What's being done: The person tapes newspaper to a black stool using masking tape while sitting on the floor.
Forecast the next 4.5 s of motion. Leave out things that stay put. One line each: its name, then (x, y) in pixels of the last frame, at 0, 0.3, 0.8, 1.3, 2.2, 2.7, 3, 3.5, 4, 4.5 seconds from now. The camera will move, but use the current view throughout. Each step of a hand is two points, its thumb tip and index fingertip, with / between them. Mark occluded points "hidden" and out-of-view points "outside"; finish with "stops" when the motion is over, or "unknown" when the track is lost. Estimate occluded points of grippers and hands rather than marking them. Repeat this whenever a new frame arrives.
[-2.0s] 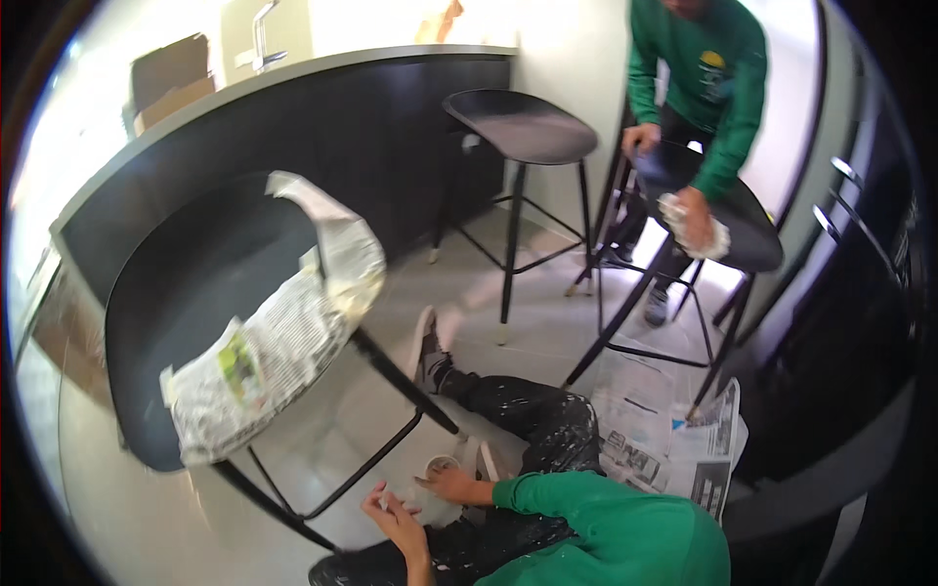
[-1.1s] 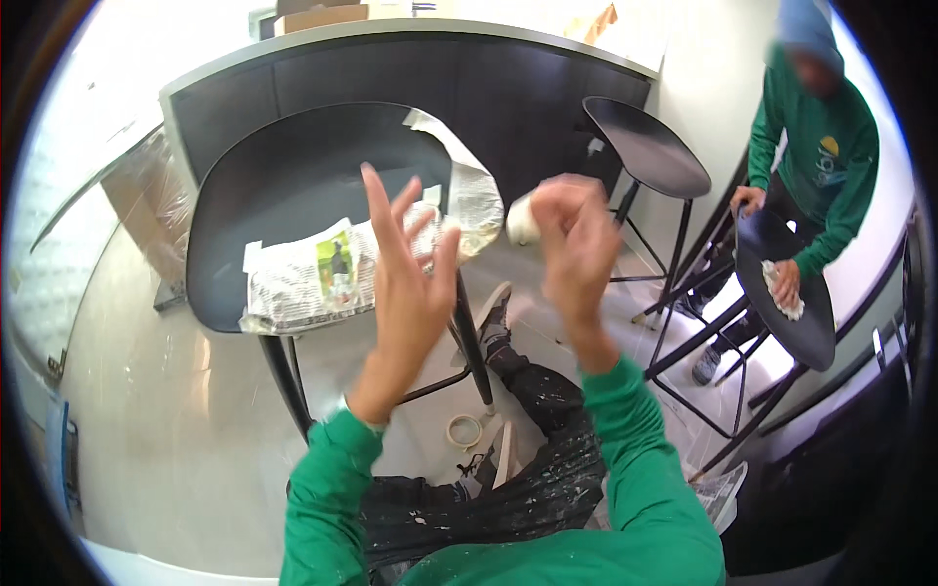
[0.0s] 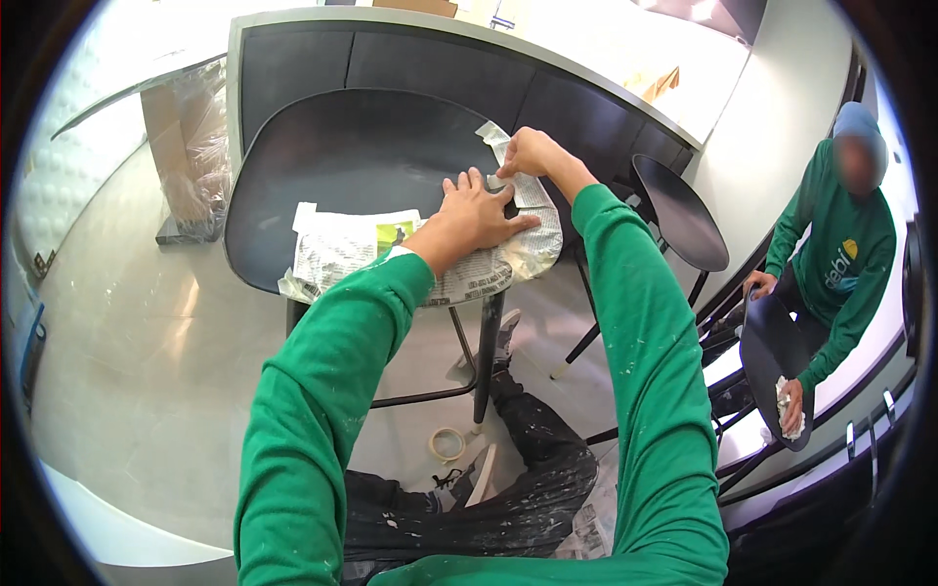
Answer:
black stool partly covered in newspaper: (384, 198) (384, 198) (384, 198) (384, 198) (384, 198) (384, 198) (389, 204) (374, 169) (517, 219) (426, 335)
left hand: (538, 223)/(507, 187) (540, 224)/(510, 185) (538, 224)/(498, 186) (481, 182)/(473, 168) (474, 177)/(482, 157) (232, 340)/(225, 315) (327, 374)/(320, 387) (317, 358)/(305, 374) (286, 277)/(279, 283) (352, 349)/(358, 351)
right hand: (500, 179)/(511, 167) (503, 182)/(511, 169) (503, 175)/(516, 161) (534, 162)/(518, 148) (519, 223)/(498, 217) (535, 329)/(533, 318) (478, 312)/(485, 331) (463, 276)/(466, 289) (361, 287)/(358, 291) (298, 343)/(295, 351)

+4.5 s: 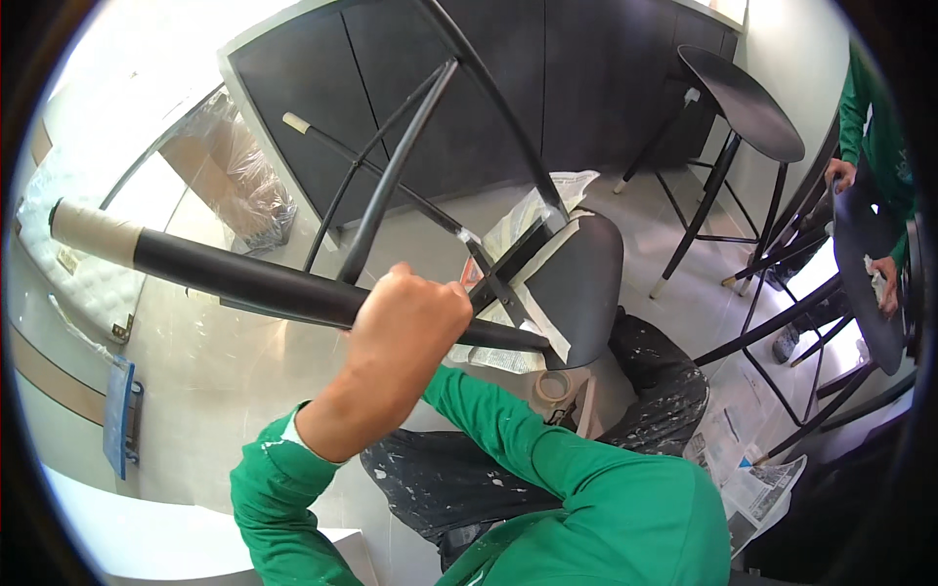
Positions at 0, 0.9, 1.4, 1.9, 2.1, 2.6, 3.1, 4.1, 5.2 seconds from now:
black stool partly covered in newspaper: (506, 278) (474, 280) (472, 302) (448, 326) (446, 324) (438, 327) (425, 325) (439, 323) (445, 330)
left hand: (421, 314)/(427, 316) (419, 320)/(418, 321) (412, 332)/(408, 334) (358, 384)/(358, 381) (362, 389)/(361, 385) (369, 408)/(368, 395) (417, 462)/(416, 454) (408, 374)/(391, 349) (572, 416)/(576, 391)
right hand: (383, 316)/(382, 324) (388, 444)/(398, 443) (476, 160)/(489, 171) (495, 231)/(507, 251) (504, 247)/(512, 266) (512, 286)/(514, 292) (525, 298)/(530, 309) (524, 329)/(531, 318) (687, 488)/(712, 485)

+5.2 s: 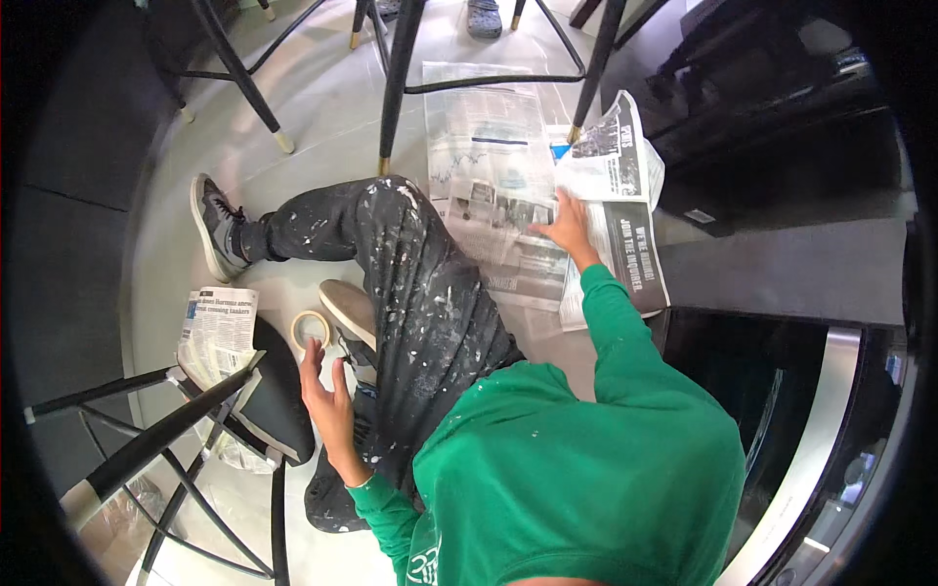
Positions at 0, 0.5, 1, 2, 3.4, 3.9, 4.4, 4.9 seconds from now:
folded newspaper sheet: (506, 242) (512, 251) (549, 243) (415, 263) (406, 315) (402, 334) (418, 318) (419, 311)
left hand: (335, 363)/(311, 341) (358, 353)/(335, 329) (359, 366)/(337, 346) (387, 316)/(354, 309) (330, 343)/(323, 336) (365, 295)/(316, 248) (366, 254)/(368, 240) (361, 247)/(364, 234)
right hand: (534, 226)/(556, 197) (535, 229)/(544, 213) (548, 193)/(554, 187) (496, 268)/(491, 257) (441, 226)/(438, 216) (423, 235)/(399, 234) (457, 223)/(430, 224) (462, 240)/(437, 239)

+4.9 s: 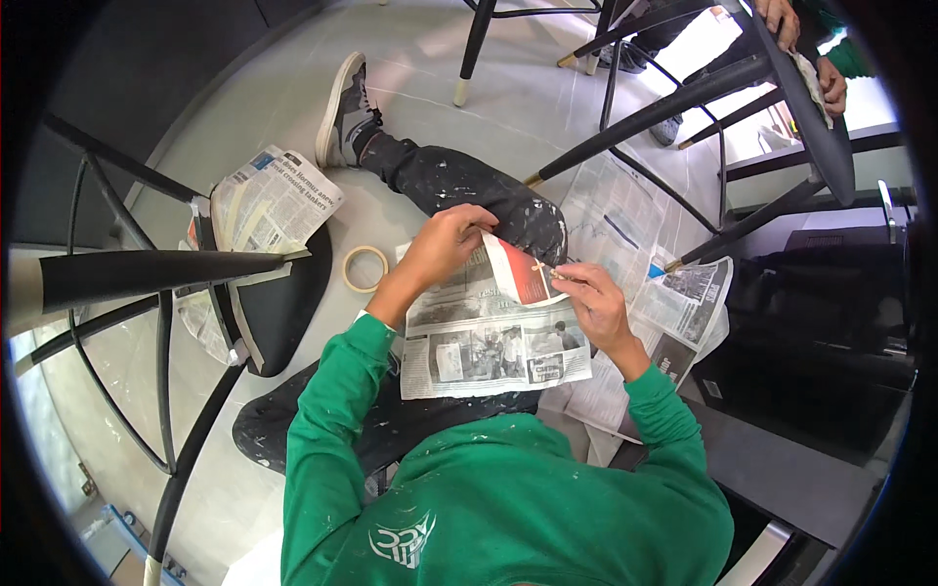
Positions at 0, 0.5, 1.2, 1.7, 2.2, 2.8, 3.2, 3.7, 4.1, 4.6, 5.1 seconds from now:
folded newspaper sheet: (491, 325) (500, 325) (481, 336) (476, 337) (401, 329) (306, 313) stops
left hand: (481, 238)/(493, 230) (483, 238)/(490, 234) (485, 252)/(484, 250) (484, 253)/(485, 250) (340, 302)/(332, 275) (308, 316)/(278, 294) (311, 312)/(271, 300) (266, 297)/(249, 278) (259, 290)/(255, 282) (251, 298)/(241, 297) (256, 282)/(250, 282)
right hand: (568, 294)/(557, 282) (594, 279)/(576, 270) (570, 293)/(552, 275) (536, 321)/(535, 299) (415, 257)/(417, 252) (297, 272)/(301, 261) (295, 288)/(287, 267) (318, 261)/(302, 255) (322, 268)/(303, 269) stops

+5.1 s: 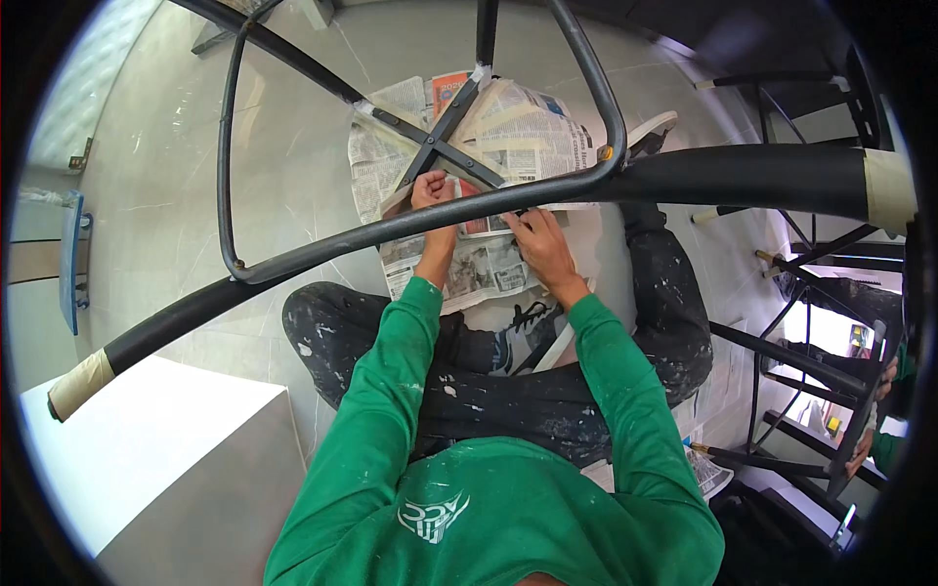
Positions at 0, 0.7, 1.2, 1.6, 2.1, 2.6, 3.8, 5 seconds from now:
roll of masking tape: (562, 268) (562, 268) (562, 268) (562, 268) (562, 268) (562, 268) (562, 268) (540, 276)
left hand: (449, 178)/(443, 173) (465, 198)/(454, 173) (469, 195)/(448, 169) (478, 199)/(453, 173) (473, 223)/(459, 182) (468, 218)/(456, 176) (476, 227)/(459, 182) (529, 279)/(520, 240)
right hand: (522, 235)/(506, 213) (517, 238)/(499, 216) (520, 237)/(503, 214) (508, 254)/(498, 222) (499, 246)/(491, 213) (487, 238)/(489, 211) (506, 254)/(514, 231) (547, 303)/(535, 259)

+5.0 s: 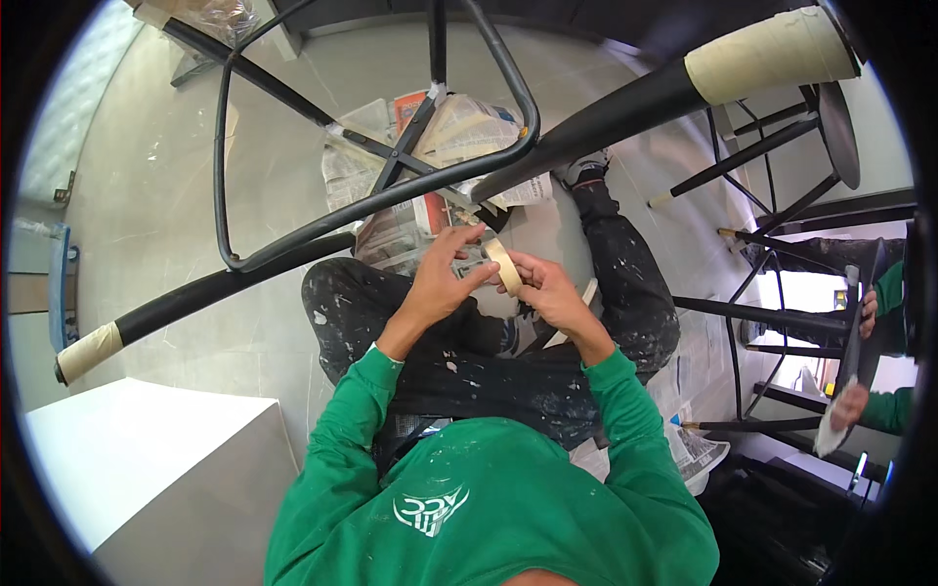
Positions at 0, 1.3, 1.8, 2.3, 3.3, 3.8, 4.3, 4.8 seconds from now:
left hand: (492, 267)/(480, 234) (406, 173)/(401, 172) (409, 180)/(401, 172) (407, 183)/(404, 181) (407, 182)/(402, 172) (448, 209)/(413, 177) (464, 250)/(451, 202) (468, 254)/(459, 201)
right hand: (511, 289)/(496, 251) (468, 238)/(464, 218) (464, 232)/(467, 226) stops

